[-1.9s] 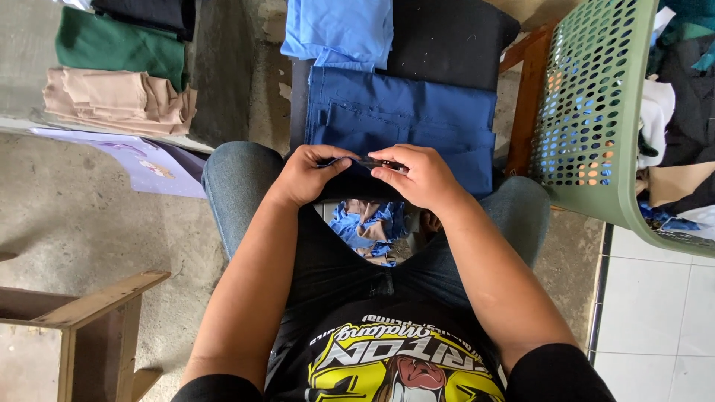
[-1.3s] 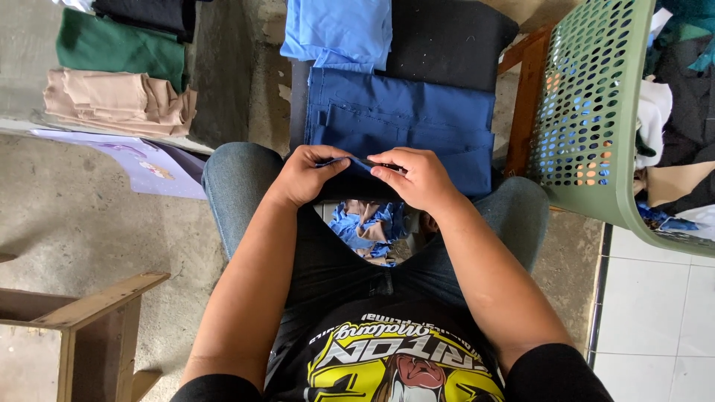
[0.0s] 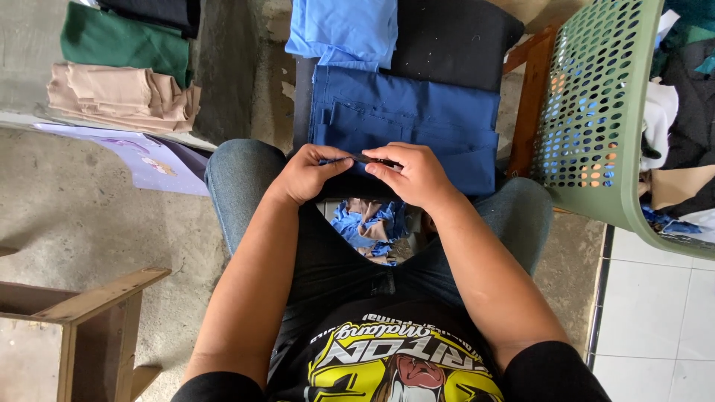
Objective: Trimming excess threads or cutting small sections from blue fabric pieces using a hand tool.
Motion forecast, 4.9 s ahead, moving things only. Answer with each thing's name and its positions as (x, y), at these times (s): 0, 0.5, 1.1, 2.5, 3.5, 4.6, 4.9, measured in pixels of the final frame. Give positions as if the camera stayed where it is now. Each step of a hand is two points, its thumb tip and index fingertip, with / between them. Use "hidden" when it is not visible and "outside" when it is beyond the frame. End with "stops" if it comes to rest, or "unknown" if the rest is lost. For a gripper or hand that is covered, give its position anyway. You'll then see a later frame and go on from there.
small black thread snips: (380, 162) (379, 162) (387, 156) (428, 138) (398, 163) (405, 161) (407, 161)
left hand: (358, 162)/(363, 161) (357, 162)/(362, 162) (357, 161)/(362, 161) (374, 159)/(377, 155) (381, 168)/(384, 162) (374, 163)/(381, 159) (374, 165)/(382, 162)
right hand: (365, 164)/(362, 153) (362, 162)/(361, 153) (369, 157)/(365, 144) (415, 146)/(426, 141) (383, 171)/(388, 160) (390, 169)/(395, 154) (391, 172)/(395, 156)

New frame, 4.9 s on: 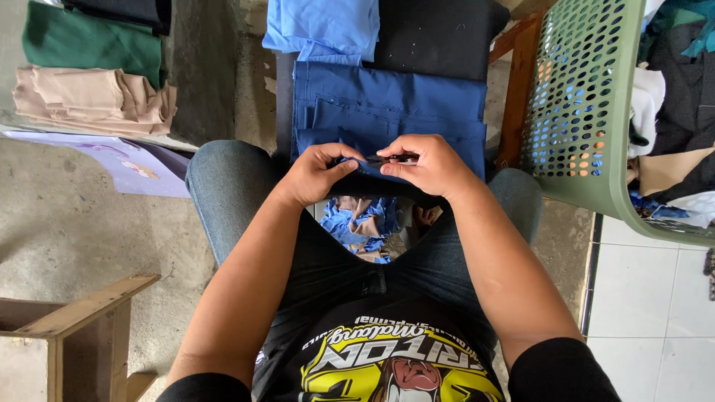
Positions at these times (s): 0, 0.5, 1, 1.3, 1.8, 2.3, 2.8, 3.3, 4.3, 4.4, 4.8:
small black thread snips: (393, 159) (393, 160) (394, 160) (419, 142) (425, 153) (431, 170) (432, 156) (409, 167) stops
dark blue fabric piece: (375, 153) (376, 152) (376, 153) (382, 156) (388, 157) (396, 159) (393, 156) stops
left hand: (360, 163)/(368, 160) (359, 165)/(369, 162) (359, 164)/(368, 160) (357, 162)/(366, 159) (351, 155)/(368, 146) (382, 168)/(384, 160) (386, 167)/(389, 163) (387, 167)/(389, 165) stops
right hand: (377, 170)/(381, 153) (377, 171)/(380, 157) (379, 166)/(383, 158) (395, 160)/(405, 135) (410, 163)/(414, 154) (414, 177)/(413, 171) (420, 157)/(418, 149) (397, 174)/(395, 160) stops

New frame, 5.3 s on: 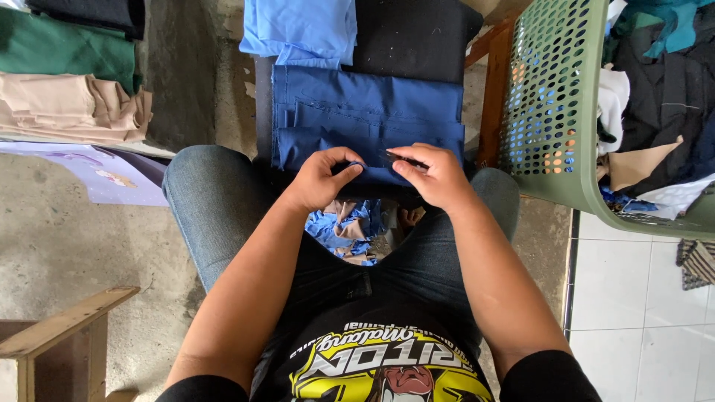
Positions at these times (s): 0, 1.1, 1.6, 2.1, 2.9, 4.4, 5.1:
left hand: (360, 167)/(365, 164) (356, 165)/(364, 162) (352, 162)/(366, 152) (376, 173)/(381, 170) stops
right hand: (392, 163)/(390, 149) (402, 156)/(394, 149) (398, 174)/(407, 165) (399, 170)/(396, 162) (391, 171)/(389, 162) stops

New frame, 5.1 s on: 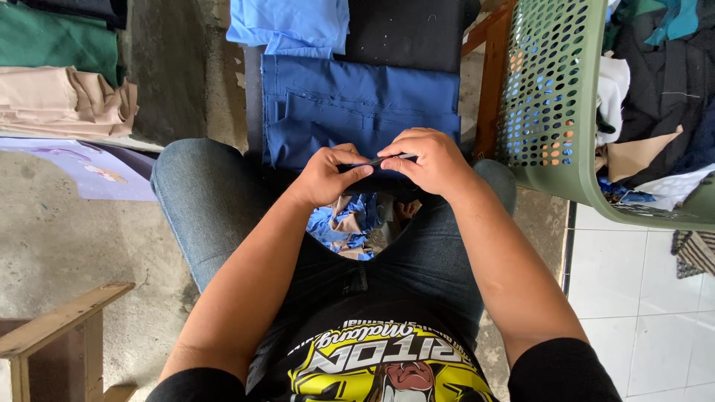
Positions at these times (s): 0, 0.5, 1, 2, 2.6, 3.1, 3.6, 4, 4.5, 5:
small black thread snips: (391, 159) (387, 160) (384, 161) (383, 160) (382, 161) (398, 149) (419, 158) (427, 158) (426, 161) (414, 170)
dark blue fabric piece: (365, 145) (364, 144) (363, 143) (363, 143) (362, 144) (363, 147) (378, 155) (387, 157) (384, 147) (376, 146)
left hand: (371, 171)/(373, 168) (371, 171)/(373, 170) (370, 171)/(373, 170) (370, 172)/(372, 171) (370, 171)/(374, 170) (370, 171)/(374, 168) (368, 158)/(369, 155) (375, 153)/(381, 149) (388, 161)/(390, 158) (392, 168)/(393, 162)
right hand: (379, 163)/(382, 158) (375, 166)/(376, 158) (371, 165)/(372, 157) (371, 166)/(374, 157) (370, 167)/(370, 159) (374, 155)/(374, 143) (403, 167)/(404, 157) (415, 161)/(417, 155) (418, 157)/(412, 159) (408, 173)/(408, 161)

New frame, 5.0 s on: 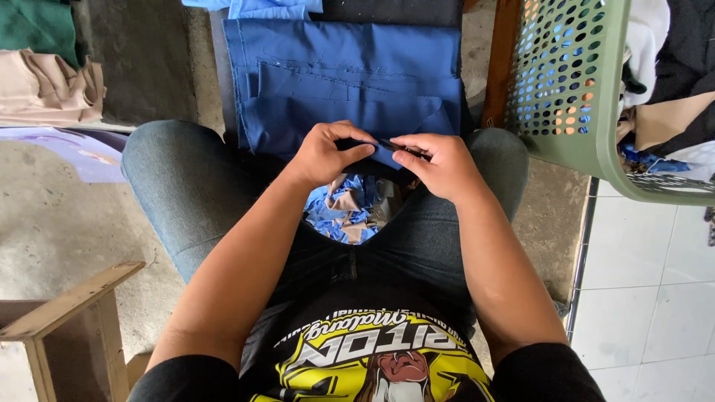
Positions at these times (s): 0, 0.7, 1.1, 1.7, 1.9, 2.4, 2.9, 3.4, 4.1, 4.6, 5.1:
small black thread snips: (402, 148) (397, 151) (398, 152) (400, 148) (398, 147) (397, 148) (405, 144) (391, 138) (386, 139) (380, 139) (379, 139)
right hand: (394, 153)/(395, 138) (387, 155)/(389, 141) (387, 155)/(390, 143) (392, 152)/(393, 138) (387, 152)/(388, 139) (385, 151)/(387, 139) (392, 146)/(391, 137) (379, 144)/(378, 130) (379, 144)/(378, 133) (372, 146)/(371, 132) (372, 143)/(370, 134)

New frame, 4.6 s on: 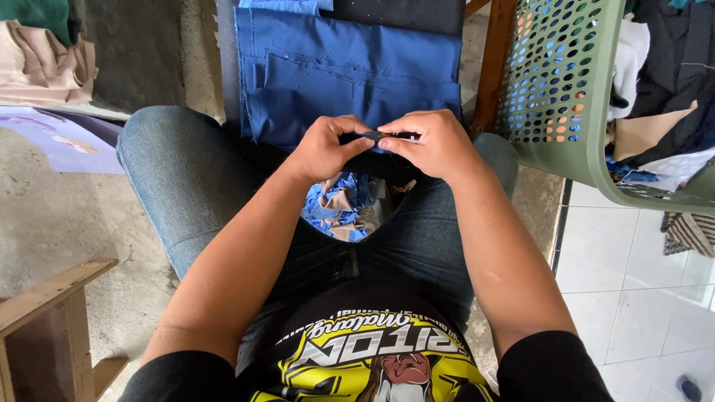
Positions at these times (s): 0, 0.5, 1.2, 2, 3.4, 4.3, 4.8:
small black thread snips: (390, 135) (389, 135) (385, 136) (407, 130) (405, 137) (405, 139) (454, 102)
right hand: (382, 142)/(381, 128) (381, 139)/(380, 130) (378, 143)/(376, 131) (395, 137)/(396, 121) (393, 144)/(393, 131) (396, 145)/(397, 133) (444, 102)/(448, 81)

